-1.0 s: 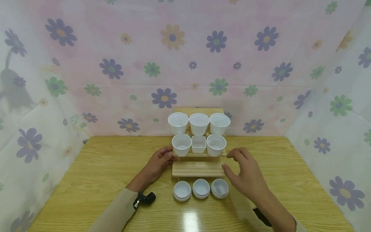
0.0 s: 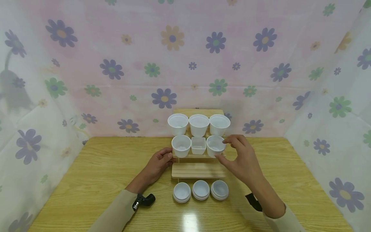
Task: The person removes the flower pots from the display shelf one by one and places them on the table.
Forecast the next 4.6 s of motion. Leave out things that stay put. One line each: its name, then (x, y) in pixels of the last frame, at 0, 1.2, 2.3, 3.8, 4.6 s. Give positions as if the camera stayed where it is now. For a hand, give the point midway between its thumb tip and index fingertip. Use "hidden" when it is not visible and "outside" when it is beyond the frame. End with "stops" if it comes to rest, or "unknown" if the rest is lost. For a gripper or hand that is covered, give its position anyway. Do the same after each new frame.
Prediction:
round white flower pot: (216, 146) (216, 145) (217, 146) (207, 157) (200, 164)
right hand: (217, 150) (215, 152) (217, 153) (207, 166) (201, 174)

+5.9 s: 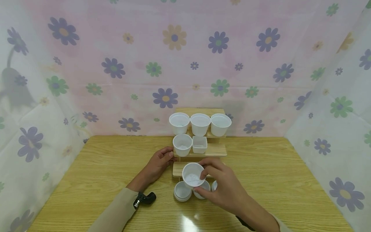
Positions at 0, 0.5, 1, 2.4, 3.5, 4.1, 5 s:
round white flower pot: (194, 175) (190, 181) (184, 189) (176, 206) stops
right hand: (195, 186) (192, 192) (187, 200) (179, 217) (181, 216) (182, 216) (190, 182)

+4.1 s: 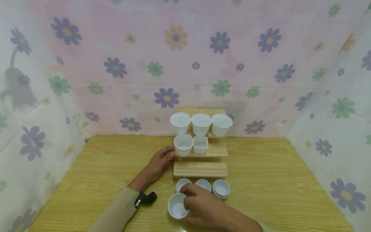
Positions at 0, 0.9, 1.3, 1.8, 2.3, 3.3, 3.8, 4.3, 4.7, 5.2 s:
small square white flower pot: (201, 144) (201, 144) (201, 144) (201, 144) (201, 145) (202, 145) (203, 146) (205, 148) (205, 154) (207, 158)
right hand: (182, 216) (191, 182) (199, 164) (201, 150) (200, 151) (201, 151) (203, 153) (204, 156) (205, 162) (206, 167)

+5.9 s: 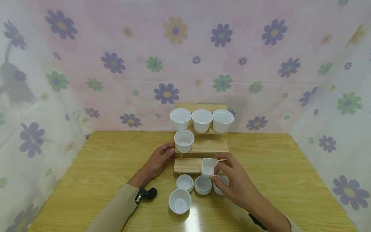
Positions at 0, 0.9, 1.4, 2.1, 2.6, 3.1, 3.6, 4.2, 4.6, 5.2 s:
small square white flower pot: (210, 167) (209, 179) (208, 185) (206, 193) (204, 201) stops
right hand: (210, 177) (210, 190) (209, 196) (207, 203) (206, 210) (204, 212) (204, 211) (202, 204) (205, 172) (196, 149)

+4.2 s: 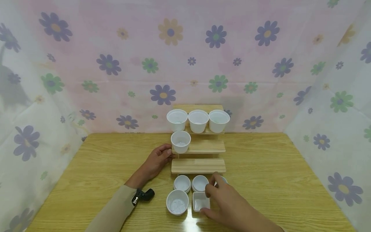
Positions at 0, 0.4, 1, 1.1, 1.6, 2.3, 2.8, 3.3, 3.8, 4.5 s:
round white flower pot: (181, 142) (181, 142) (181, 142) (181, 142) (181, 142) (181, 141) (181, 142) (182, 142) (184, 143) (189, 148)
right hand: (199, 204) (201, 172) (192, 149) (191, 148) (184, 145) (181, 147) (180, 147) (182, 148) (183, 150) (188, 156)

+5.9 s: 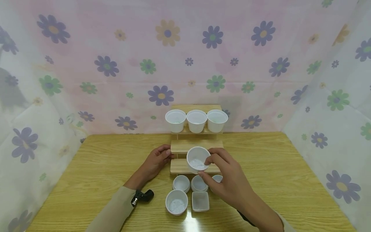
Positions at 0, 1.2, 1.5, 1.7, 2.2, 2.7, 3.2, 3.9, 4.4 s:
round white flower pot: (198, 159) (211, 170) (214, 175) (216, 178) (220, 187) (222, 196) (223, 201) stops
right hand: (199, 170) (210, 180) (213, 187) (215, 191) (219, 201) (223, 211) (224, 214) stops

